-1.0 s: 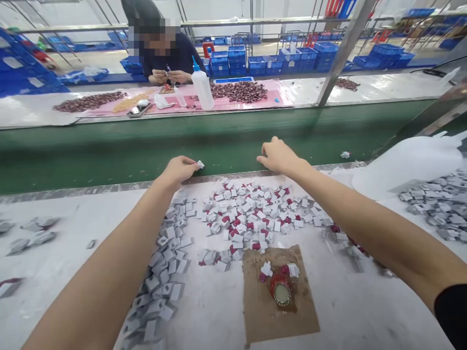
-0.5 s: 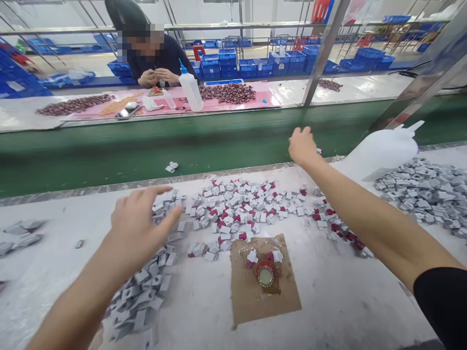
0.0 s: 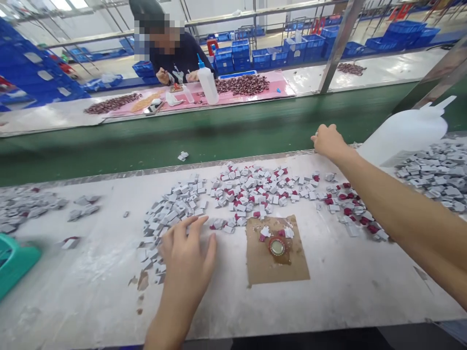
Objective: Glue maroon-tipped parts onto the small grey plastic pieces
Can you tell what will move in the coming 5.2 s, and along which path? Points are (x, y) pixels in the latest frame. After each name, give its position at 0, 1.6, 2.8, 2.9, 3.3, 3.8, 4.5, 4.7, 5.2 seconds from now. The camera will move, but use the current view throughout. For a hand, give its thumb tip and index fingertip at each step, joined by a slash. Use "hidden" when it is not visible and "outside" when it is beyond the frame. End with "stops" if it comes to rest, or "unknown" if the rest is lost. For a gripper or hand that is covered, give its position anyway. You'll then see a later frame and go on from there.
maroon-tipped grey part: (316, 135) (328, 256) (284, 269) (283, 269) (287, 274) (296, 286) (279, 207) (264, 153) (253, 144)
maroon-tipped grey part: hidden hidden (334, 171) (334, 171) (334, 171) (334, 171) (334, 171) (334, 171) (295, 174)
small grey plastic piece: hidden hidden (243, 267) (248, 268) (262, 261) (283, 255) hidden hidden hidden
left hand: (208, 232)/(206, 219) (203, 250)/(204, 237) (243, 272)/(246, 264) (249, 272)/(251, 263) (269, 264)/(266, 253) (293, 260)/(291, 252) (272, 202)/(273, 201) (258, 157)/(257, 156) (255, 142)/(250, 147)
right hand: (305, 144)/(312, 137) (330, 255)/(323, 251) (299, 256)/(289, 256) (298, 255)/(288, 255) (297, 254)/(292, 251) (302, 259)/(296, 252) (296, 181)/(287, 173) (298, 142)/(296, 134) (288, 174)/(292, 182)

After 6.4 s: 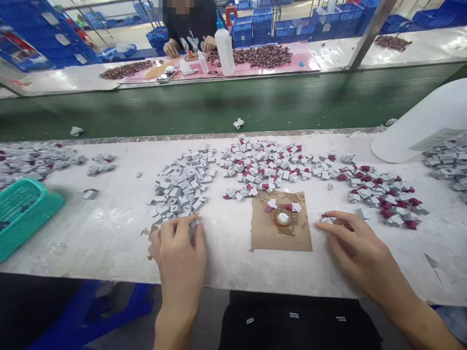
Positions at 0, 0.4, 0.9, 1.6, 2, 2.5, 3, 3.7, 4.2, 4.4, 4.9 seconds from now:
maroon-tipped grey part: (326, 221) (326, 222) (320, 218) (296, 222) (309, 221) (313, 219) (278, 114) (245, 131) stops
maroon-tipped grey part: (390, 122) (390, 122) (390, 122) (390, 122) (390, 122) (390, 122) (390, 122) (321, 152) (309, 245) (329, 231) (305, 225)
small grey plastic piece: (194, 224) (211, 226) (241, 225) (245, 225) (279, 217) (292, 219) hidden hidden hidden hidden hidden
small grey plastic piece: hidden hidden hidden hidden hidden hidden hidden hidden hidden (186, 234) (235, 227)
left hand: (197, 223)/(198, 219) (211, 229)/(210, 221) (241, 228)/(240, 225) (245, 230)/(245, 226) (285, 221)/(285, 215) (298, 222)/(302, 218) (267, 127)/(269, 122) (286, 132)/(292, 132) (246, 245)/(250, 236) (190, 234)/(185, 229) (232, 231)/(234, 223)
right hand: (333, 232)/(317, 228) (336, 230)/(323, 225) (323, 225)/(318, 220) (300, 223)/(289, 218) (306, 217)/(304, 211) (305, 222)/(300, 217) (309, 122)/(303, 115) (323, 151)/(316, 145) (319, 254)/(310, 243) (331, 239)/(327, 229) (309, 228)/(305, 221)

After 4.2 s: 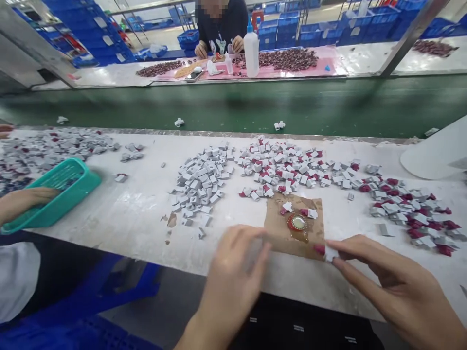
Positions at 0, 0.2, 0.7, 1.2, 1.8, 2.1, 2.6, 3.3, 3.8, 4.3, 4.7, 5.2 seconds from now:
maroon-tipped grey part: (326, 252) (347, 242) (326, 232) (322, 226) (315, 224) (330, 223) (337, 226) (306, 134) (304, 122) (262, 128) stops
maroon-tipped grey part: (431, 131) (431, 131) (431, 131) (431, 131) (431, 131) (431, 131) (431, 131) (431, 131) (347, 109) (378, 175) (352, 244) (322, 231)
small grey plastic piece: hidden (202, 224) (248, 223) (245, 225) (250, 226) (284, 220) (312, 221) hidden hidden hidden hidden hidden
small grey plastic piece: hidden hidden hidden hidden hidden hidden hidden hidden hidden hidden (202, 234) (238, 233)
left hand: (261, 243)/(265, 234) (206, 225)/(201, 219) (246, 227)/(247, 220) (242, 223)/(246, 221) (249, 230)/(249, 226) (288, 226)/(285, 222) (318, 225)/(321, 220) (303, 140)/(303, 140) (307, 118)/(303, 113) (340, 184)/(347, 186) (214, 237)/(211, 225) (238, 235)/(238, 230)
right hand: (337, 263)/(328, 251) (350, 249)/(345, 239) (328, 235)/(323, 227) (322, 230)/(317, 222) (316, 228)/(307, 219) (326, 224)/(322, 216) (330, 228)/(326, 218) (338, 139)/(333, 130) (328, 117)/(329, 116) (346, 190)/(342, 179) (356, 251)/(351, 239) (322, 233)/(313, 225)

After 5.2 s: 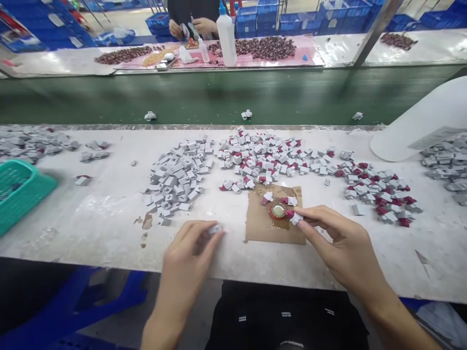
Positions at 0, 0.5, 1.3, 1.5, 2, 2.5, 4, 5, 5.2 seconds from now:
maroon-tipped grey part: (293, 217) (290, 212) (306, 207) (310, 207) (314, 208) (294, 130) (183, 94) stops
maroon-tipped grey part: (358, 116) (358, 116) (358, 116) (358, 116) (358, 116) (358, 116) (332, 231) (290, 214) (289, 214)
small grey plastic piece: (216, 229) (233, 224) (257, 215) (279, 207) (292, 211) hidden hidden hidden hidden
small grey plastic piece: hidden hidden hidden hidden hidden hidden (183, 210) (230, 221) (231, 226)
left hand: (217, 231)/(217, 226) (230, 225)/(236, 226) (260, 220)/(259, 215) (284, 213)/(282, 207) (295, 215)/(298, 209) (286, 139)/(286, 137) (182, 214)/(185, 208) (227, 226)/(236, 217) (230, 230)/(237, 225)
right hand: (298, 220)/(289, 213) (293, 215)/(281, 211) (301, 213)/(296, 205) (304, 212)/(299, 202) (302, 214)/(295, 207) (299, 135)/(289, 126) (339, 238)/(334, 230) (293, 216)/(285, 213) (293, 216)/(283, 213)

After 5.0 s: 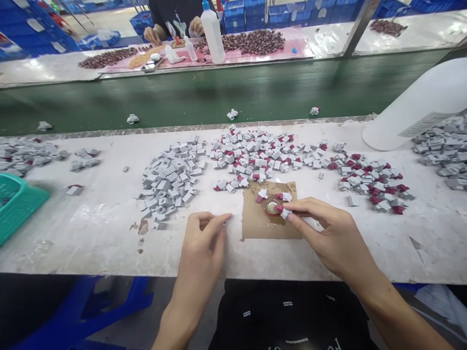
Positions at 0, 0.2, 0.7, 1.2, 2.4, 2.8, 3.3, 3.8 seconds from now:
maroon-tipped grey part: (282, 211) (280, 210) (289, 210) (298, 199) (259, 173) (219, 95) (259, 57) (233, 102)
maroon-tipped grey part: (314, 111) (314, 111) (314, 111) (314, 111) (314, 111) (314, 111) (320, 93) hidden
small grey plastic piece: (225, 221) (227, 226) (234, 221) (270, 198) (250, 176) hidden hidden hidden
left hand: (222, 226)/(231, 217) (226, 230)/(233, 224) (233, 222)/(236, 221) (273, 199)/(275, 194) (255, 183)/(258, 169) (227, 129)/(226, 123) (272, 112)/(270, 108) (264, 122)/(258, 118)
right hand: (287, 212)/(279, 209) (287, 212)/(277, 210) (292, 212)/(289, 206) (298, 204)/(295, 195) (260, 182)/(255, 181) (242, 113)/(235, 106) (317, 98)/(315, 100) (322, 126)/(317, 125)

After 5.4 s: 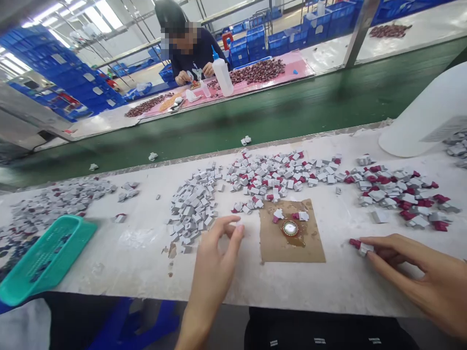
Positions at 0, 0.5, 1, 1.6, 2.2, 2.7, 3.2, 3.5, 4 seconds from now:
maroon-tipped grey part: hidden hidden hidden (365, 123) (365, 123) (365, 123) (338, 115) (325, 137) (346, 159)
maroon-tipped grey part: (361, 246) (311, 236) (298, 232) (302, 233) (312, 242) (303, 214) (292, 154) (296, 129) (285, 129)
small grey plastic piece: (237, 224) (251, 239) (260, 239) (280, 233) (303, 238) (292, 213) hidden hidden hidden
left hand: (240, 224)/(240, 223) (249, 242)/(250, 234) (259, 244)/(261, 241) (287, 237)/(285, 232) (309, 241)/(312, 236) (296, 216)/(303, 216) (290, 157)/(296, 156) (298, 127)/(291, 126) (288, 136)/(285, 128)
right hand: (365, 253)/(360, 247) (317, 238)/(314, 235) (307, 233)/(300, 230) (310, 233)/(306, 229) (316, 241)/(313, 239) (311, 201)/(302, 199) (319, 113)/(325, 108) (315, 141)/(315, 138) (349, 160)/(337, 163)

